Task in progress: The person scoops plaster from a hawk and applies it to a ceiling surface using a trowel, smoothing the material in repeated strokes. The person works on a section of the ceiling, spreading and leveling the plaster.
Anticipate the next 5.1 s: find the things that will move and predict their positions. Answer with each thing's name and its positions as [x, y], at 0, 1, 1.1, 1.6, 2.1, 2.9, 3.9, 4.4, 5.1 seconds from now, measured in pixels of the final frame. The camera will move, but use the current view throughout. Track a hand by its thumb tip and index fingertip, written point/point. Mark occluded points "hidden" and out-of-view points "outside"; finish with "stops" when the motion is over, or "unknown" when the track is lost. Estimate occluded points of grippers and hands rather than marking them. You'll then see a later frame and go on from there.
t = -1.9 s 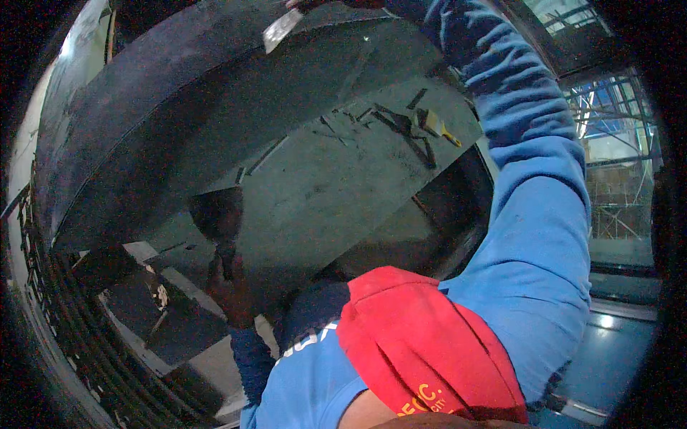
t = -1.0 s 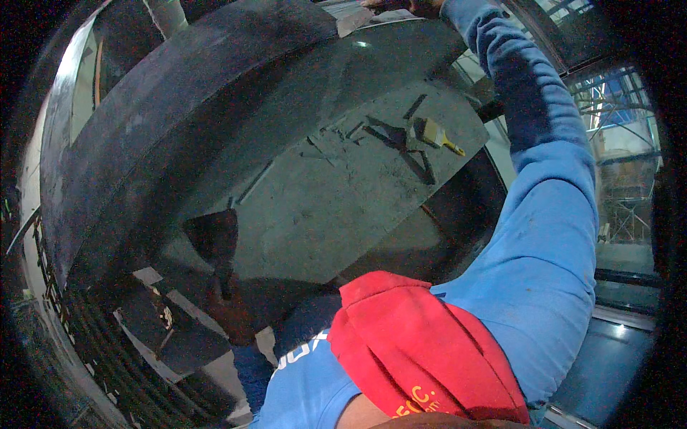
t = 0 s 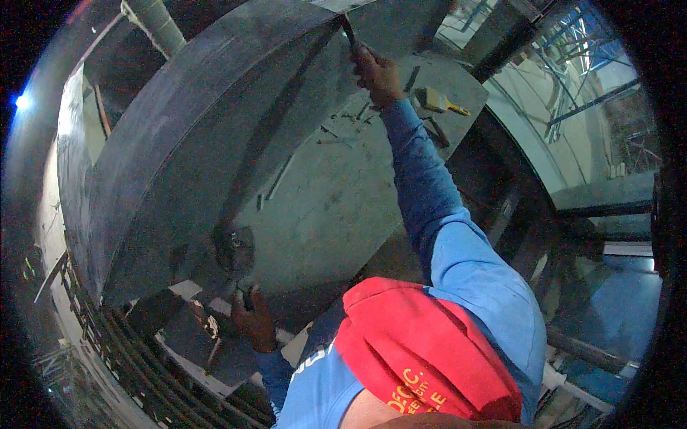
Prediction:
narrow steel putty knife: [351, 36] [290, 102] [278, 84] [252, 85] [250, 228] [259, 157] [262, 83] [235, 111] [221, 131]
wide plaster-covered scraper: [236, 257] [226, 264] [227, 266] [223, 283] [205, 247] [185, 279] [207, 291] [213, 288] [210, 294]
left hand: [256, 287]/[240, 289] [245, 294]/[235, 293] [246, 298]/[236, 296] [242, 312]/[232, 308] [222, 285]/[206, 273] [209, 306]/[198, 300] [229, 317]/[218, 314] [231, 319]/[223, 315] [231, 324]/[225, 319]
right hand: [361, 49]/[356, 46] [297, 115]/[291, 99] [297, 113]/[295, 92] [266, 107]/[264, 87] [290, 229]/[260, 224] [290, 164]/[281, 150] [281, 118]/[277, 96] [261, 132]/[247, 117] [246, 146]/[230, 134]

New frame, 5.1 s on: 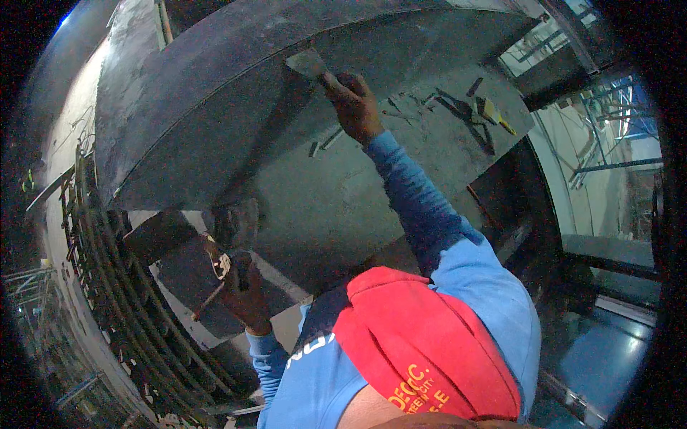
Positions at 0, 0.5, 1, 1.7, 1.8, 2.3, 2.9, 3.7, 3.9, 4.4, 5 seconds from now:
narrow steel putty knife: [313, 68] [341, 58] [337, 56] [382, 38] [356, 47] [373, 36] [345, 63] [262, 39] [295, 36] [345, 21] [365, 34]
wide plaster-covered scraper: [237, 231] [238, 230] [243, 219] [243, 214] [243, 213] [247, 219] [255, 205] [257, 209] [264, 211] [246, 212] [247, 216]
left hand: [250, 269]/[243, 264] [252, 266]/[243, 263] [251, 258]/[240, 253] [257, 252]/[243, 251] [257, 252]/[245, 253] [259, 254]/[242, 252] [267, 241]/[247, 241] [274, 243]/[263, 238] [282, 245]/[268, 239] [270, 247]/[262, 247] [271, 250]/[259, 253]
right hand: [330, 90]/[323, 72] [352, 90]/[354, 71] [335, 92]/[338, 70] [376, 62]/[381, 52] [349, 77]/[360, 60] [365, 66]/[378, 45] [348, 91]/[356, 68] outside/[286, 6] outside/[306, 12] outside [451, 27]/[442, 13]

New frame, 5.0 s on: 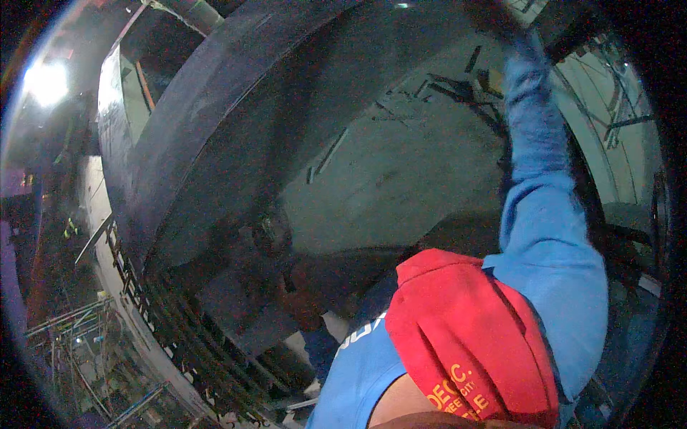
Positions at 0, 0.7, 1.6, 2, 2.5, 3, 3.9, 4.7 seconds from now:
narrow steel putty knife: [329, 40] [358, 46] [305, 109] [330, 80] [312, 77] [315, 79] [286, 216] [335, 76]
wide plaster-covered scraper: [273, 237] [287, 244] [279, 246] [277, 253] [277, 261] [280, 253] [263, 231] [271, 264]
left hand: [298, 265]/[291, 268] [304, 270]/[290, 266] [298, 272]/[287, 267] [297, 278]/[289, 275] [295, 286]/[291, 283] [302, 278]/[293, 274] [286, 267]/[272, 261] [288, 288]/[282, 283]
right hand: [411, 1]/outside [364, 68]/[363, 58] [329, 124]/[325, 109] [351, 110]/[345, 93] [335, 101]/[324, 84] [344, 102]/[329, 89] [318, 210]/[294, 209] [357, 95]/[351, 80]

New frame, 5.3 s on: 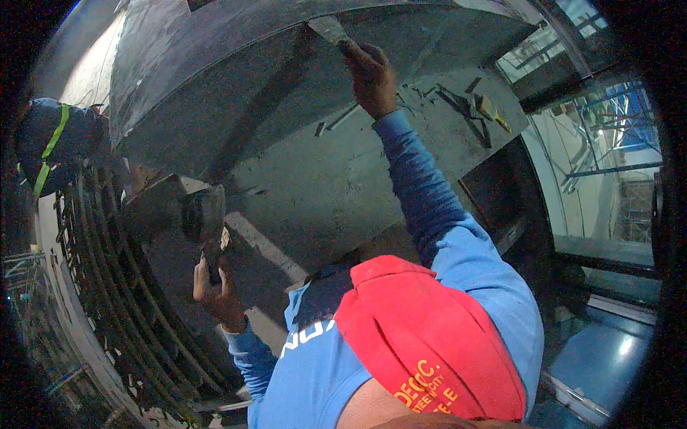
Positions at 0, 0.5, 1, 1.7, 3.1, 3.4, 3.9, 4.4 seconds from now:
narrow steel putty knife: [336, 36] [318, 42] [297, 46] [355, 38] [318, 45] [317, 59] [249, 114] [258, 126]
wide plaster-covered scraper: [206, 221] [209, 219] [208, 224] [215, 217] [222, 192] [235, 188] [194, 177] [214, 180]
left hand: [219, 261]/[209, 254] [223, 259]/[210, 252] [223, 259]/[215, 255] [228, 254]/[217, 247] [241, 234]/[233, 233] [252, 231]/[237, 222] [208, 232]/[193, 217] [223, 238]/[205, 222]
right hand: [350, 59]/[343, 43] [332, 66]/[324, 50] [316, 73]/[307, 56] [351, 67]/[356, 51] [327, 74]/[320, 55] [326, 81]/[318, 66] [295, 107]/[259, 102] [295, 117]/[282, 113]

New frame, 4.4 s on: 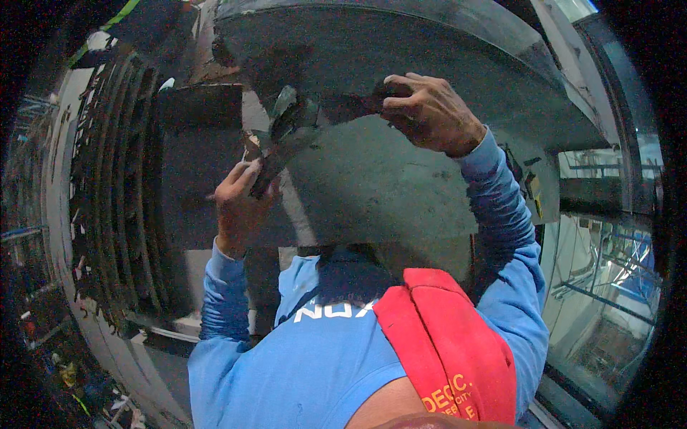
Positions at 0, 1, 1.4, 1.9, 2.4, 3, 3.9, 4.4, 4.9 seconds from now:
narrow steel putty knife: [356, 105] [411, 44] [413, 44] [399, 30] [370, 37] [353, 43] outside [456, 8] [498, 25]
wide plaster-covered scraper: [290, 125] [253, 161] [257, 159] [258, 154] [261, 153] [260, 152] [263, 128] [264, 148] [286, 153]
left hand: [270, 179]/[262, 157] [244, 207]/[240, 190] [248, 205]/[245, 193] [249, 200]/[245, 190] [253, 197]/[248, 190] [255, 197]/[251, 187] [262, 168]/[258, 159] [272, 195]/[263, 188] [299, 204]/[286, 191]
right hand: [389, 116]/[382, 107] [409, 76]/[416, 62] [412, 74]/[420, 58] [391, 67]/[398, 49] [373, 63]/[377, 44] [362, 72]/[363, 51] outside [480, 1]/[469, 1] [515, 26]/[514, 29]

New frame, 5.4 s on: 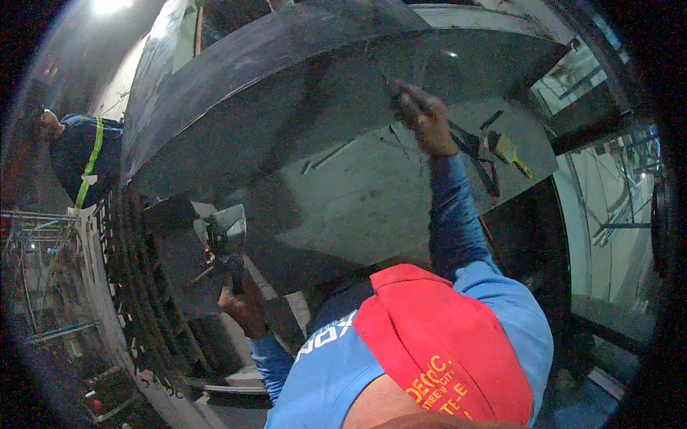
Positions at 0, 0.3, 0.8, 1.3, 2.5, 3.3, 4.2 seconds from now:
narrow steel putty knife: [383, 75] [385, 84] [377, 69] [266, 93] [293, 93] [281, 86] [284, 84]
wide plaster-covered scraper: [223, 234] [230, 228] [214, 240] [185, 232] [200, 232] [198, 229] [194, 227]
left hand: [246, 271]/[239, 265] [248, 264]/[239, 257] [223, 273]/[219, 267] [192, 260]/[190, 255] [208, 259]/[200, 257] [203, 259]/[200, 254] [204, 256]/[204, 251]
right hand: [402, 99]/[398, 82] [400, 107]/[397, 97] [362, 95]/[368, 76] [269, 117]/[269, 108] [290, 119]/[294, 107] [280, 111]/[287, 95] [284, 107]/[285, 101]

